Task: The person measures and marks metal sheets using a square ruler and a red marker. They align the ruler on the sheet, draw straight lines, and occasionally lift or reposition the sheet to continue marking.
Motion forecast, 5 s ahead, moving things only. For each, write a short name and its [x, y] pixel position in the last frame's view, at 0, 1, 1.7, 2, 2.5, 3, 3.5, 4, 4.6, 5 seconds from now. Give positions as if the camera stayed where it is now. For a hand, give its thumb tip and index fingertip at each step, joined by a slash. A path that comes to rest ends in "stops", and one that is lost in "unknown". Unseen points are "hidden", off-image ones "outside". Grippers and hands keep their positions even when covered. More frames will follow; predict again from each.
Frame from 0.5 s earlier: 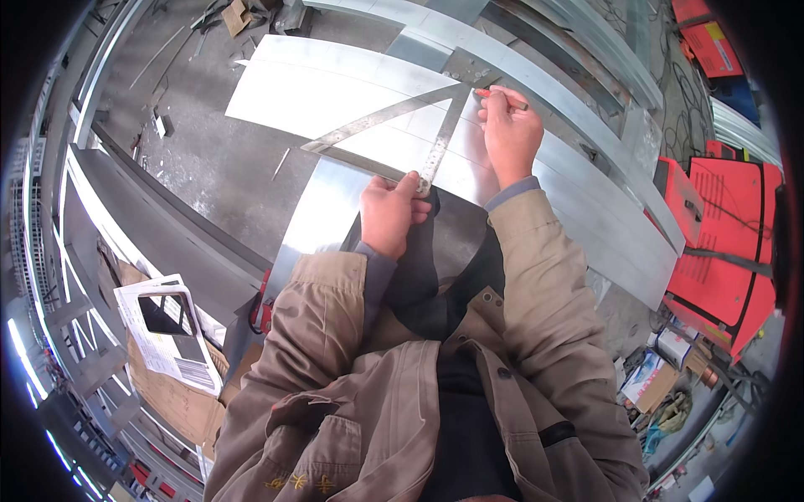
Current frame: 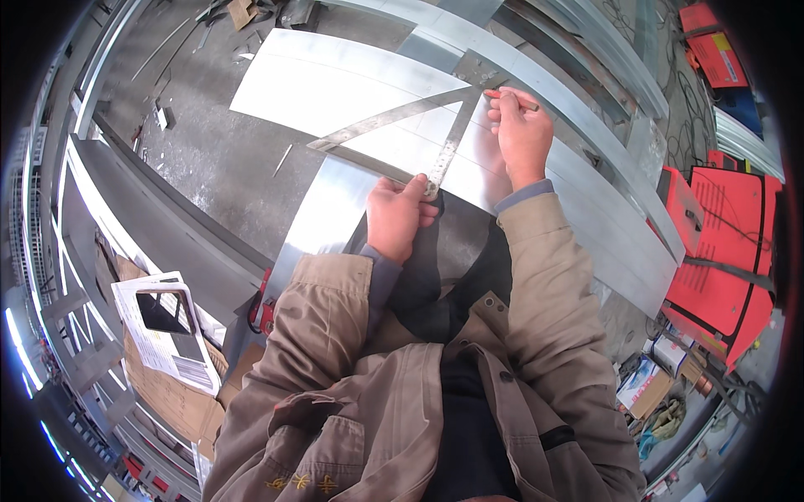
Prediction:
metal triangular square ruler: [415, 138] [414, 138] [413, 138] [414, 138] [415, 138] [414, 138] [414, 138] [402, 144] [454, 161] [456, 164]
red marker pencil: [509, 99] [511, 106] [511, 102] [510, 99] [507, 99] [500, 122] [483, 169] [551, 182] stops
left hand: [422, 175]/[413, 188] [422, 173]/[411, 187] [422, 173]/[413, 187] [423, 173]/[412, 187] [424, 173]/[413, 186] [425, 173]/[414, 186] [424, 171]/[413, 185] [414, 177]/[409, 187] [468, 198]/[457, 202] [471, 202]/[460, 207]
right hand: [505, 91]/[496, 93] [512, 100]/[502, 97] [505, 95]/[502, 95] [502, 93]/[499, 92] [500, 94]/[496, 95] [491, 116]/[488, 119] [477, 164]/[475, 164] [552, 178]/[549, 176] stops

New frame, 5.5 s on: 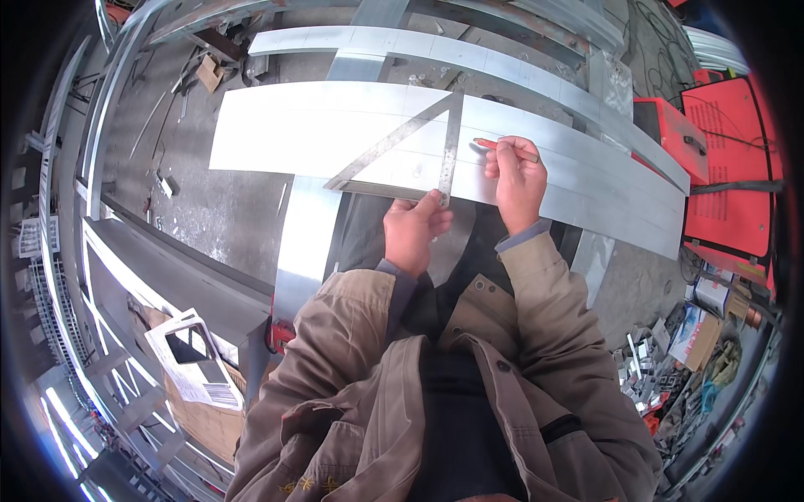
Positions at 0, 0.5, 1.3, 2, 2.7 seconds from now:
red marker pencil: [505, 149] [504, 149] [489, 100] [491, 106] [488, 95]
right hand: [501, 142]/[497, 143] [500, 141]/[497, 143] [482, 97]/[480, 99] [485, 102]/[480, 106] [481, 92]/[477, 96]

